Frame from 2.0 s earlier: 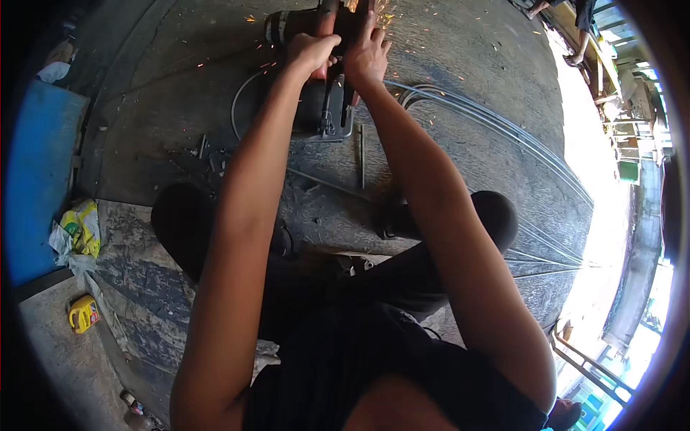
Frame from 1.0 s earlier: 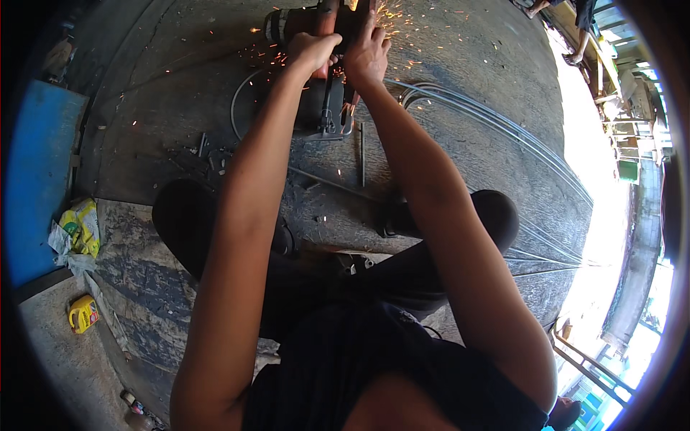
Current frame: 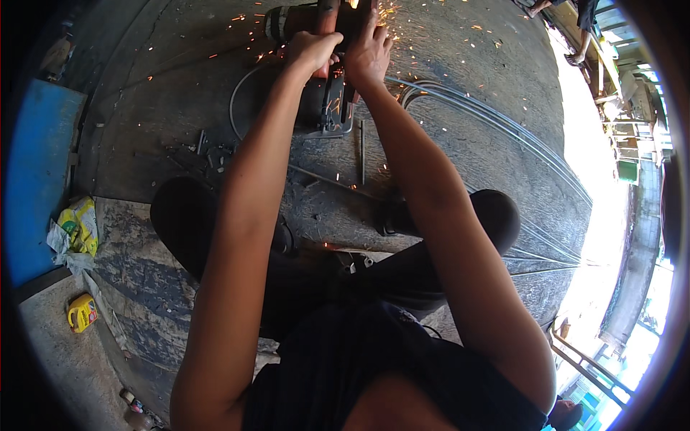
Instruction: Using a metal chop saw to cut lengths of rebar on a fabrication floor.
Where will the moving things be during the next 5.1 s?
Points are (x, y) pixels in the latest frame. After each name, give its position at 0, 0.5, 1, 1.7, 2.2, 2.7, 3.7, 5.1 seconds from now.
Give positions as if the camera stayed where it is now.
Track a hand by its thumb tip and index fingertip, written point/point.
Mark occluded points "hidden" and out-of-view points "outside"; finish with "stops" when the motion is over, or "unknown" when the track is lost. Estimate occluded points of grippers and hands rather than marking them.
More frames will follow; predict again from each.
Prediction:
orange chop saw head with handle: (337, 22) (337, 22) (336, 23) (336, 24) (336, 25) (336, 27) (358, 37) (367, 26)
left hand: (340, 37)/(333, 50) (343, 39)/(333, 50) (342, 40)/(333, 51) (341, 41)/(334, 54) (340, 42)/(333, 55) (339, 43)/(333, 57) outside outside
right hand: (348, 44)/(379, 10) (347, 44)/(379, 12) (345, 47)/(379, 12) (348, 43)/(377, 14) (346, 44)/(377, 14) (346, 45)/(377, 16) outside (444, 57)/(445, 50)

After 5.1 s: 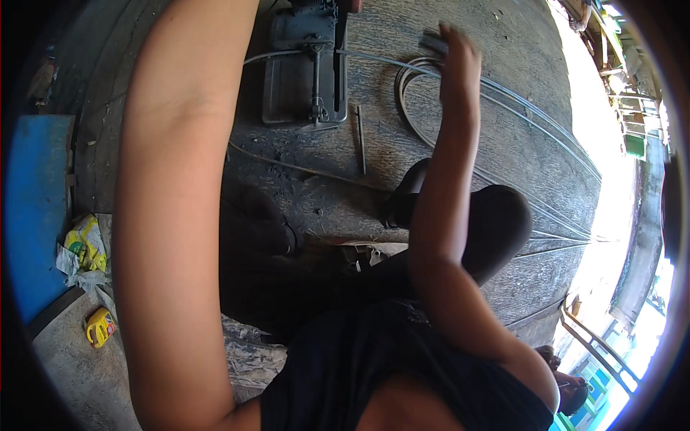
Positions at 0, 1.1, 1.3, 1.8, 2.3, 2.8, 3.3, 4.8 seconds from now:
right hand: (443, 35)/(443, 26) (307, 135)/(313, 134) (308, 133)/(314, 135) (309, 130)/(312, 132) (310, 134)/(315, 133) (322, 124)/(310, 127) (317, 126)/(312, 122) (322, 127)/(314, 134)

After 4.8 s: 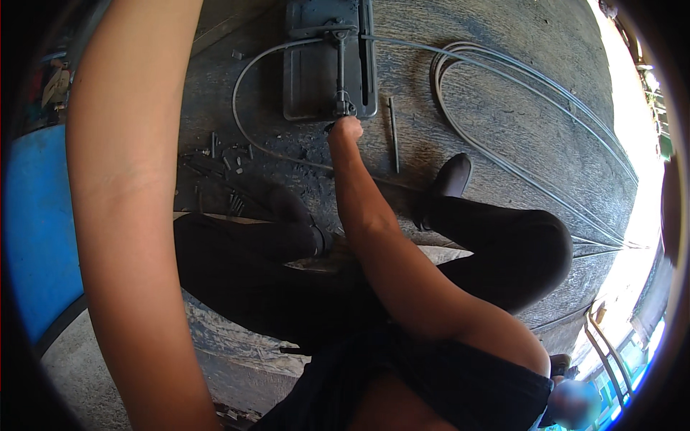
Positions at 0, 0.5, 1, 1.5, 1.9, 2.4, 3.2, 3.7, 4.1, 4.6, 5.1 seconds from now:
metal vise screw handle: (342, 122) (340, 125) (340, 126) (338, 125) (340, 125) (337, 125) (342, 134) (339, 136) (342, 132) (338, 126) (348, 123)
right hand: (352, 117)/(344, 125) (349, 115)/(339, 111) (352, 116)/(340, 110) (359, 124)/(343, 130) (366, 121)/(349, 130) (372, 120)/(352, 128) (344, 120)/(346, 122) (349, 123)/(338, 129) (350, 126)/(343, 124) (348, 115)/(343, 117) (362, 115)/(346, 123)

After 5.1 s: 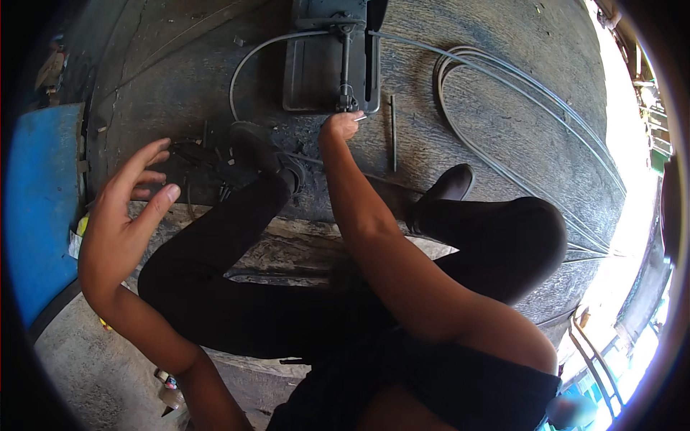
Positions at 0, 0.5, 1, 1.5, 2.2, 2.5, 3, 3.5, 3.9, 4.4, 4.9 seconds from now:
long straight rebar length: (466, 61) (466, 61) (466, 61) (466, 61) (466, 61) (466, 61) (466, 61) (466, 61) (491, 64) (495, 46) (508, 36)
left hand: (168, 191)/(161, 141) (165, 193)/(157, 145) (168, 180)/(161, 141) (199, 154)/(192, 131) (186, 134)/(177, 114) (170, 137)/(162, 116) (141, 144)/(135, 123) (129, 146)/(125, 131) (135, 123)/(129, 109) (129, 137)/(124, 124) (145, 115)/(140, 98)
right hand: (361, 112)/(344, 118) (341, 132)/(344, 118) (344, 121)/(347, 120) (351, 114)/(334, 117) (331, 172)/(330, 162) (332, 172)/(327, 163) (365, 146)/(364, 144) (481, 72)/(474, 74) (489, 63)/(485, 66) (497, 42)/(492, 46) (532, 66)/(528, 64)

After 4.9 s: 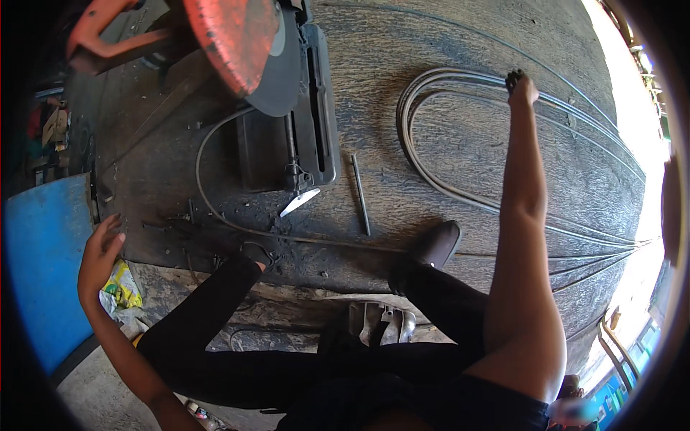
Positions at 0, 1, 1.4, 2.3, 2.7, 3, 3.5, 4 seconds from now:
long rebar with hooked end: (282, 237) (279, 236) (277, 239) (269, 262) (263, 263) (256, 262) (222, 255) (239, 270)
left hand: (120, 236)/(115, 215) (186, 230)/(178, 214) (223, 224)/(214, 213) (249, 252)/(229, 244) (230, 252)/(208, 246) (219, 254)/(200, 249) (176, 252)/(157, 246) (196, 267)/(174, 262)
right hand: (520, 71)/(516, 69) (350, 232)/(350, 223) (352, 234)/(350, 226) (325, 257)/(341, 246) (314, 261)/(331, 251) (297, 266)/(314, 256) (270, 271)/(279, 261) (294, 276)/(299, 261)

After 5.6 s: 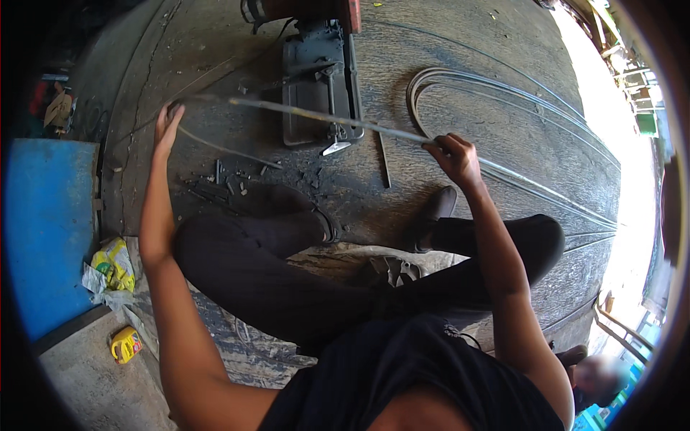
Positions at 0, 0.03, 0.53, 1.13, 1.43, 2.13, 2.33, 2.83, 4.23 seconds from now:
long rebar with hooked end: (313, 114) (314, 116) (318, 129) (315, 144) (312, 149) stops
short rebar piece: (384, 158) (384, 158) (384, 158) (384, 158) (384, 158) (392, 94) (390, 63) (372, 44) (370, 40)
left hand: (184, 104)/(177, 98) (180, 108)/(173, 102) (190, 136)/(186, 146) (204, 160)/(196, 171) (204, 163)/(197, 173) (202, 163)/(195, 178) (201, 162)/(195, 177) stops
right hand: (428, 147)/(436, 144) (428, 148)/(437, 145) (431, 158)/(444, 159) (425, 152)/(431, 160) (395, 151)/(403, 152) (401, 107)/(398, 103) (401, 72)/(400, 69) (379, 48)/(380, 44) (378, 46)/(378, 42)

